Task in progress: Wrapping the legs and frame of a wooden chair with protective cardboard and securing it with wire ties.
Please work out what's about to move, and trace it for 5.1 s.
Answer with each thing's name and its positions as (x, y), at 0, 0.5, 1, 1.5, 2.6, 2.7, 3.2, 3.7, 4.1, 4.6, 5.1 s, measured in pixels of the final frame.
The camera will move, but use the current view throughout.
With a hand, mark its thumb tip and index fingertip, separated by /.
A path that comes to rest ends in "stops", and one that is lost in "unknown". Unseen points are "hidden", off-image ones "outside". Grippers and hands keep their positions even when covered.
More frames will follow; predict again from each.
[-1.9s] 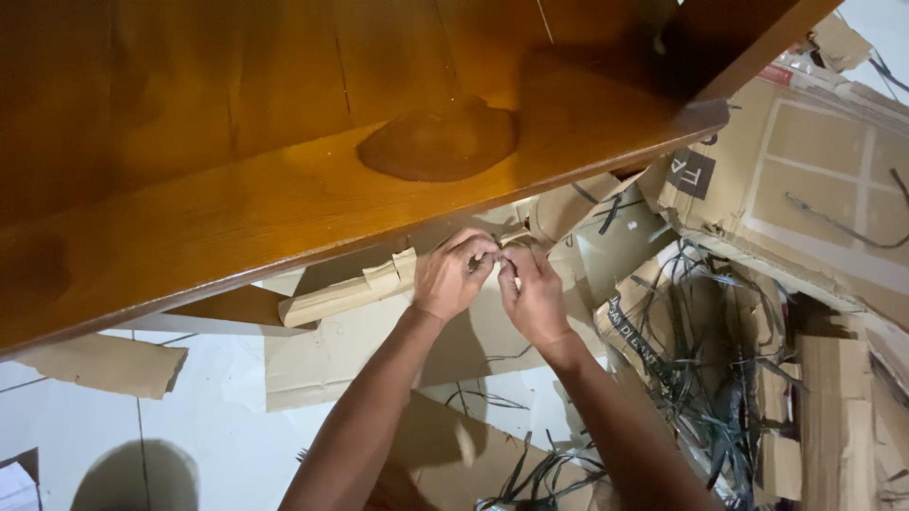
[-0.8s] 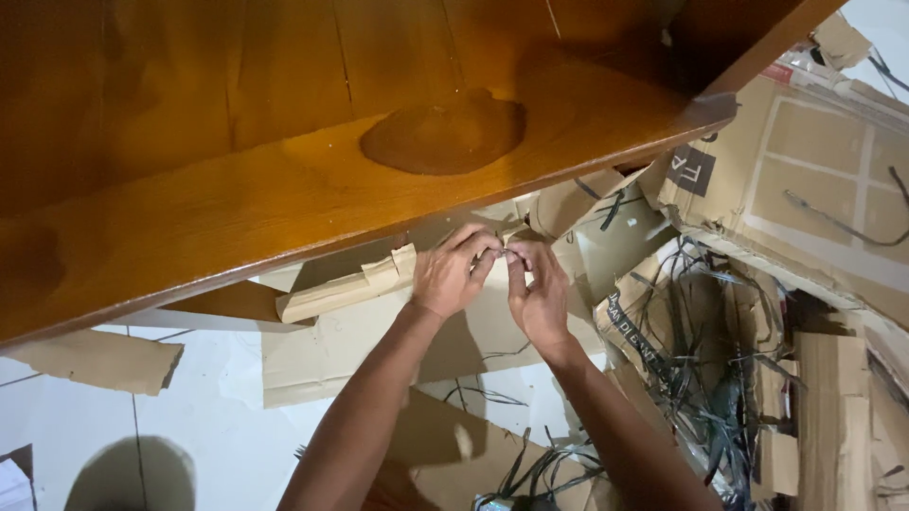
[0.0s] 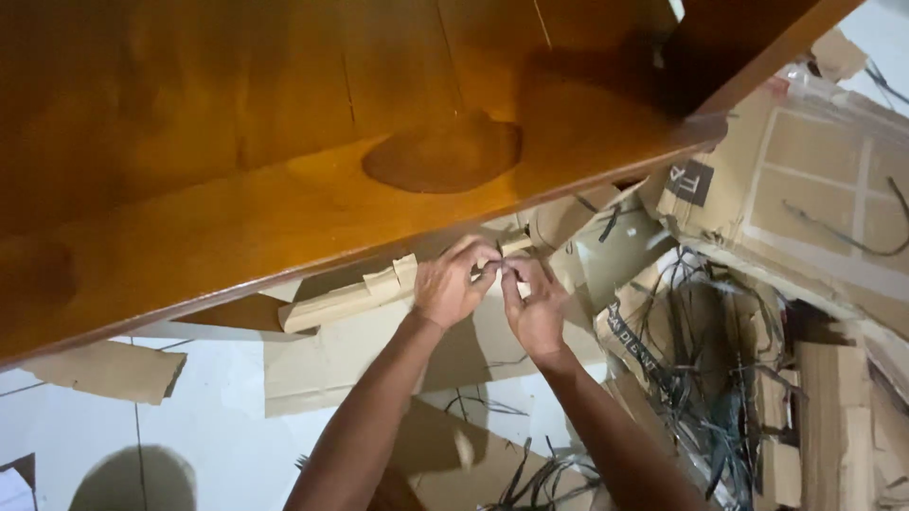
left hand: (494, 270)/(494, 263) (493, 266)/(494, 262) (492, 269)/(493, 264) (489, 266)/(491, 263) (491, 267)/(493, 266) (489, 266)/(493, 264) (489, 264)/(491, 260) (487, 264)/(490, 259) (487, 262)/(489, 256) (479, 268)/(494, 249) (340, 363)/(346, 345)
right hand: (503, 268)/(508, 267) (505, 266)/(507, 265) (506, 263)/(500, 265) (503, 270)/(501, 265) (504, 268)/(501, 265) (503, 267)/(500, 265) (503, 272)/(505, 267) (501, 276)/(503, 277) (503, 280)/(503, 280) (494, 331)/(492, 331) (507, 361)/(504, 356)

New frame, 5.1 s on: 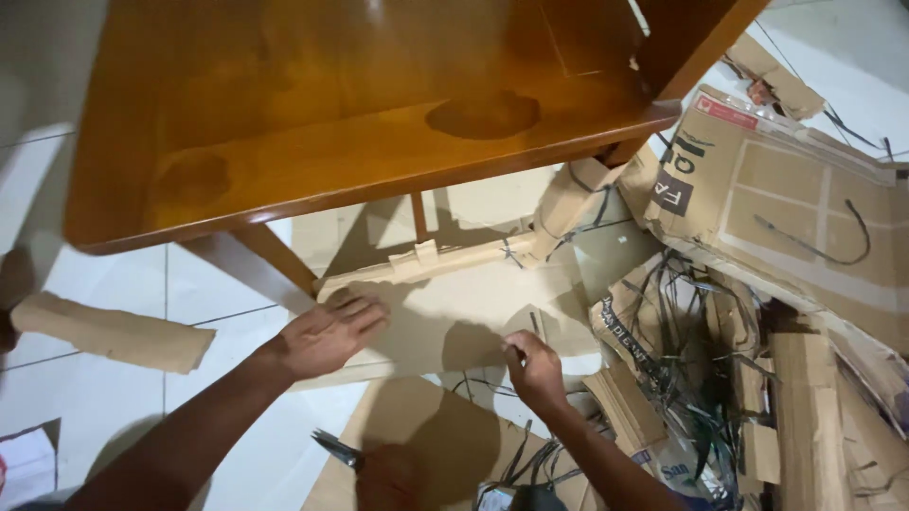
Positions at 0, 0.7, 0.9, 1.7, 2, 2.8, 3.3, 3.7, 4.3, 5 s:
thin strand of tie string: hidden hidden hidden hidden hidden hidden (446, 361) (401, 355) (462, 352) hidden
left hand: (366, 334)/(372, 318) (402, 270)/(390, 234) (398, 264)/(395, 235) (418, 274)/(395, 264) (417, 271)/(401, 257) (426, 328)/(461, 305) (418, 352)/(418, 357) (388, 356)/(382, 364) (412, 361)/(415, 365) (504, 419)/(508, 407)
right hand: (509, 347)/(506, 342) (428, 285)/(417, 260) (424, 278)/(415, 259) (425, 265)/(426, 256) (463, 300)/(464, 288) (502, 360)/(492, 356) (488, 370)/(480, 367) (478, 335)/(471, 321) (518, 344)/(519, 345) (620, 475)/(611, 476)

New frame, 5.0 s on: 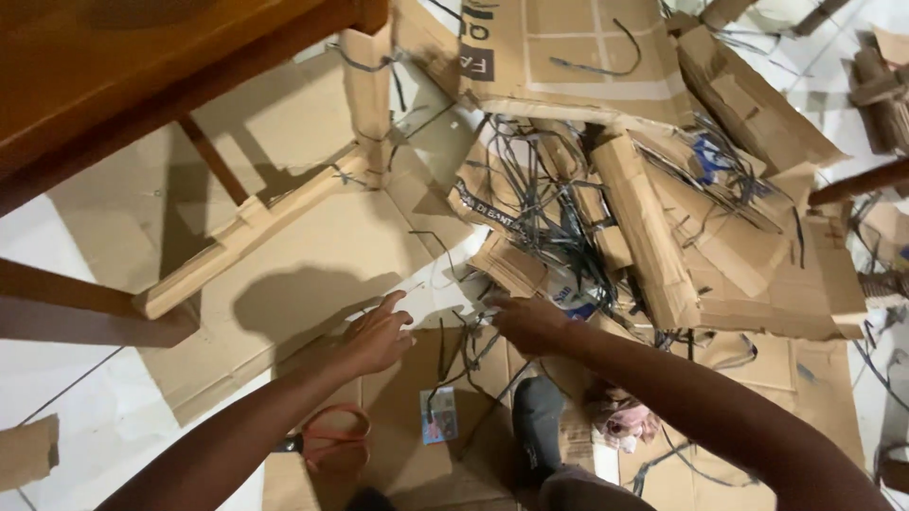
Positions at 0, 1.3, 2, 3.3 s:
long black tie: hidden (500, 300) (434, 324) (365, 307)
left hand: (407, 340)/(408, 328) (405, 333)/(413, 323) (407, 315)/(419, 326) (358, 298)/(356, 291)
right hand: (517, 327)/(513, 333) (528, 292)/(517, 289) (438, 309)/(431, 297) (374, 311)/(360, 290)

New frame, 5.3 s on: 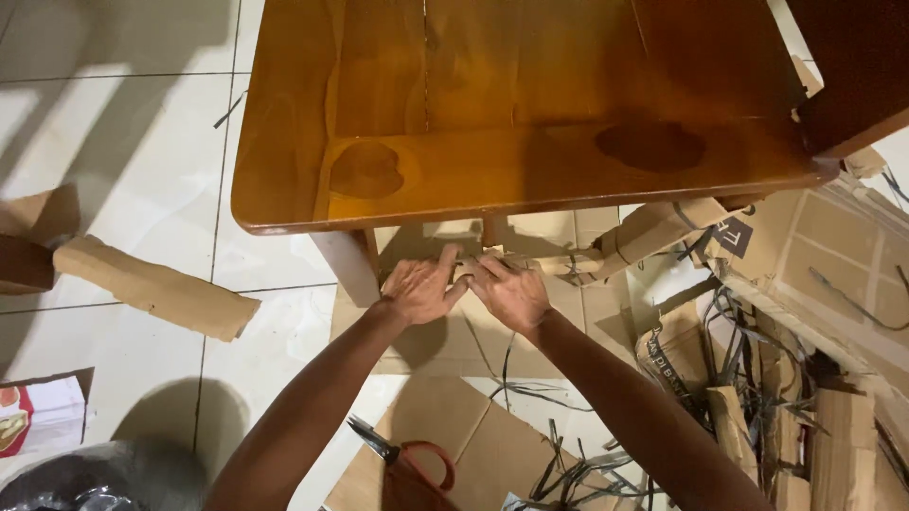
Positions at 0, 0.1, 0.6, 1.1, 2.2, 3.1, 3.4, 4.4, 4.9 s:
long black tie: (467, 277) (467, 279) (497, 313) (472, 302) (471, 298) (476, 293) (475, 289) (467, 280) (468, 291)
left hand: (462, 280)/(449, 266) (465, 278)/(453, 267) (464, 278)/(463, 274) (459, 277)/(452, 275) (465, 267)/(456, 277) (462, 268)/(463, 267) (468, 283)/(470, 290) (467, 294)/(469, 296) (468, 315)/(470, 317)
right hand: (471, 279)/(470, 266) (473, 280)/(469, 263) (512, 334)/(508, 317) (474, 287)/(475, 288) (465, 291)/(474, 287) (479, 304)/(469, 297) (478, 304)/(467, 298) (470, 272)/(470, 282) (473, 280)/(469, 272)

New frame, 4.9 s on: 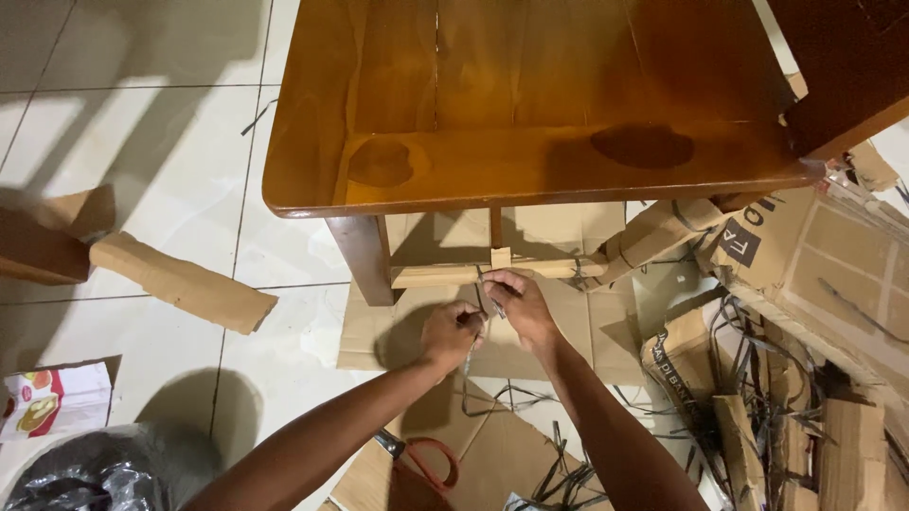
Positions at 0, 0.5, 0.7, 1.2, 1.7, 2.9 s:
long black tie: (480, 295) (490, 277) (487, 271) (497, 281) (488, 265) (481, 291)
left hand: (480, 318)/(481, 321) (497, 260)/(493, 267) (494, 239)/(501, 251) (478, 275)/(474, 280) (477, 271)/(481, 273) (477, 336)/(469, 345)

